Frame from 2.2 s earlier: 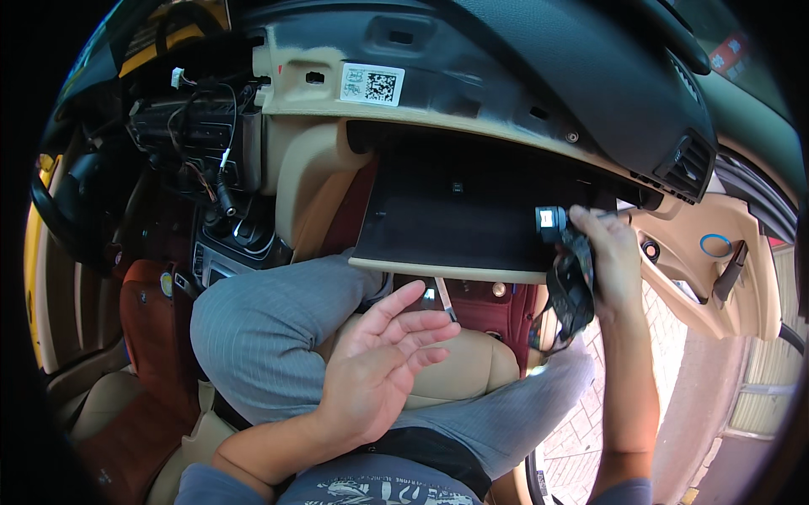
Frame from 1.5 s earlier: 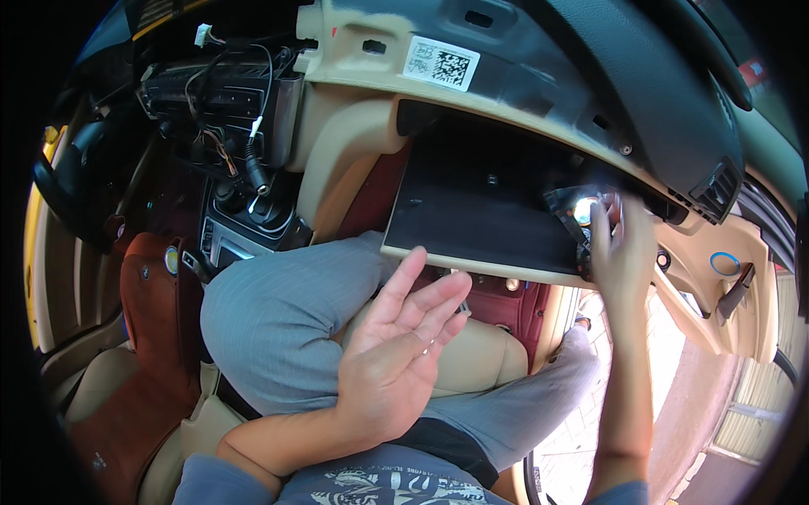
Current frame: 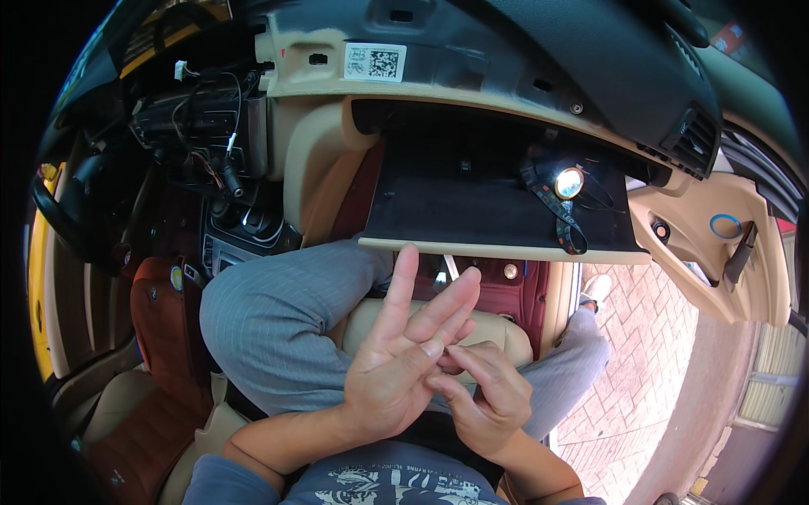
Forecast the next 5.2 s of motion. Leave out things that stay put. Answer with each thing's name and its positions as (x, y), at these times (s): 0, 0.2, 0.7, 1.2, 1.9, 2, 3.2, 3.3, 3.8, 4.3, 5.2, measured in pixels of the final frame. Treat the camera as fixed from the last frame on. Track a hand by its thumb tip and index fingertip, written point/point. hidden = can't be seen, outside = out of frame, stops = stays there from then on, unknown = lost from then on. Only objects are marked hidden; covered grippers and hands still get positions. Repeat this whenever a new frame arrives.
small metal blade fuse: (445, 352) (447, 355) (461, 384) (459, 393) (456, 394) (455, 394) stops
right hand: (432, 372)/(451, 348) (432, 374)/(451, 351) (449, 390)/(472, 378) (448, 402)/(467, 386) (448, 403)/(461, 389) (447, 402)/(459, 389) (446, 396)/(457, 379) (447, 394)/(458, 377) (441, 394)/(456, 370) (451, 391)/(457, 381) (454, 389)/(456, 378)

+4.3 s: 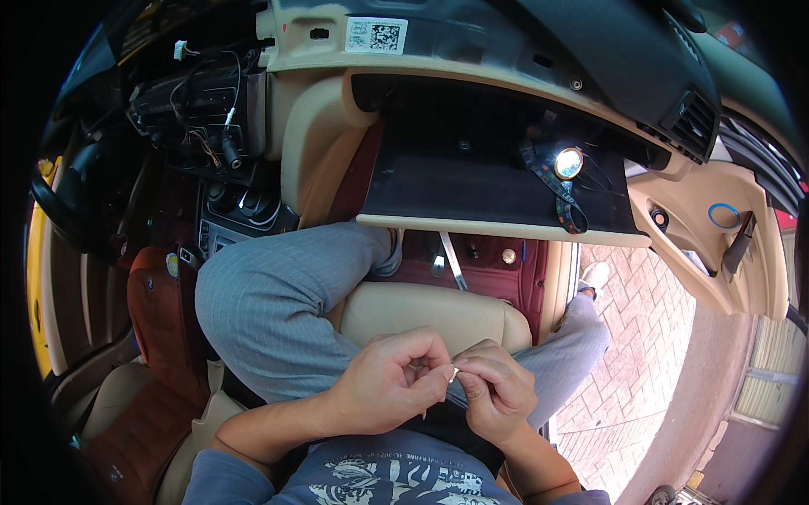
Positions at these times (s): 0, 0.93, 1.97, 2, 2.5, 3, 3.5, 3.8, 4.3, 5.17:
LED headlamp with strap: (565, 163) (565, 163) (565, 163) (565, 163) (565, 163) (583, 152) (526, 135) (528, 156) (491, 145) (491, 148)
small metal blade fuse: (454, 374) (452, 370) (443, 358) (442, 354) (476, 201) (468, 161) (464, 140) (470, 139) hidden hidden
left hand: (451, 373)/(442, 376) (449, 370)/(442, 372) (436, 365)/(427, 361) (435, 364)/(427, 357) (460, 198)/(461, 190) (457, 134)/(455, 130) (452, 139)/(450, 139) (462, 139)/(461, 133) (466, 134)/(466, 117) (462, 138)/(460, 128)
right hand: (452, 372)/(459, 361) (455, 369)/(457, 358) (434, 367)/(449, 347) (434, 365)/(450, 345) (488, 221)/(485, 209) (556, 137)/(569, 142) (553, 100)/(533, 96) (600, 108)/(581, 105) (500, 132)/(505, 113) (500, 130)/(509, 115)

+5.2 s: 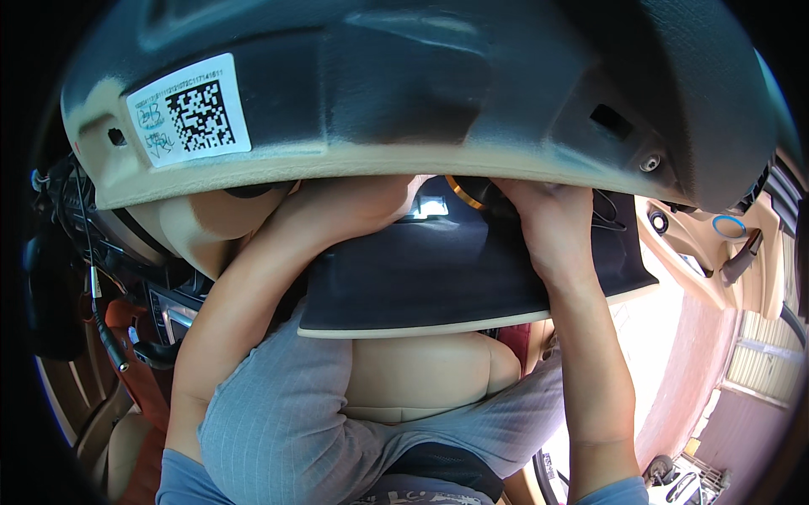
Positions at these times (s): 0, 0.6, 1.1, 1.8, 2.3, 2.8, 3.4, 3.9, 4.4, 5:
LED headlamp with strap: (473, 192) (473, 180) (479, 163) hidden hidden hidden hidden hidden hidden hidden
black wiring connector: hidden hidden hidden (485, 173) (500, 183) (492, 193) (505, 190) (510, 190) (502, 190) (505, 185)
left hand: (430, 173)/(427, 155) (427, 163)/(447, 138) (420, 157)/(439, 144) (458, 129)/(460, 129) (472, 148)/(474, 137) (467, 170)/(474, 149) (472, 197)/(476, 181) (485, 198)/(485, 179) (472, 198)/(474, 174) (479, 200)/(470, 185)
right hand: (487, 166)/(499, 140) (489, 152)/(505, 125) (505, 139)/(525, 120) (479, 182)/(472, 183) (502, 197)/(508, 160) (507, 213)/(504, 184) (514, 208)/(519, 171) (525, 204)/(523, 177) (511, 207)/(512, 174) (503, 205)/(512, 172)

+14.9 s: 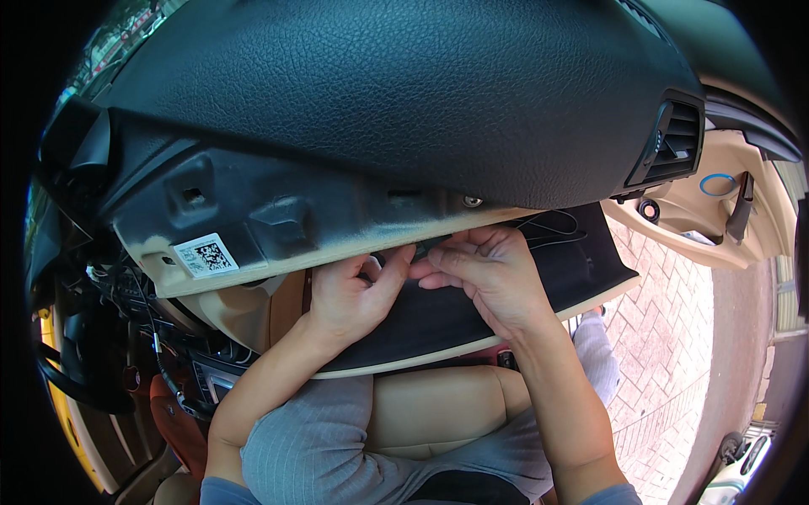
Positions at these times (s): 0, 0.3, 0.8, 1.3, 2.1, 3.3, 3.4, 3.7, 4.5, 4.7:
small metal blade fuse: hidden hidden (395, 255) (397, 256) (392, 260) hidden hidden (393, 239) stops
black wiring connector: (425, 249) (420, 251) (416, 252) (415, 251) (412, 255) hidden hidden hidden (482, 266) (481, 266)
left hand: (398, 257)/(401, 240) (398, 256)/(399, 237) (390, 252)/(392, 230) (383, 260)/(387, 235) (380, 257)/(385, 238) (383, 248)/(383, 231) (384, 248)/(384, 231) (389, 246)/(391, 235) (389, 252)/(391, 242) (389, 252)/(391, 243)
right hand: (435, 255)/(425, 236) (438, 255)/(425, 236) (438, 254)/(426, 233) (436, 255)/(427, 235) (432, 259)/(424, 239) (518, 230)/(515, 219) (532, 221)/(531, 208) (519, 186)/(512, 168) (510, 261)/(508, 251) (509, 261)/(508, 251)

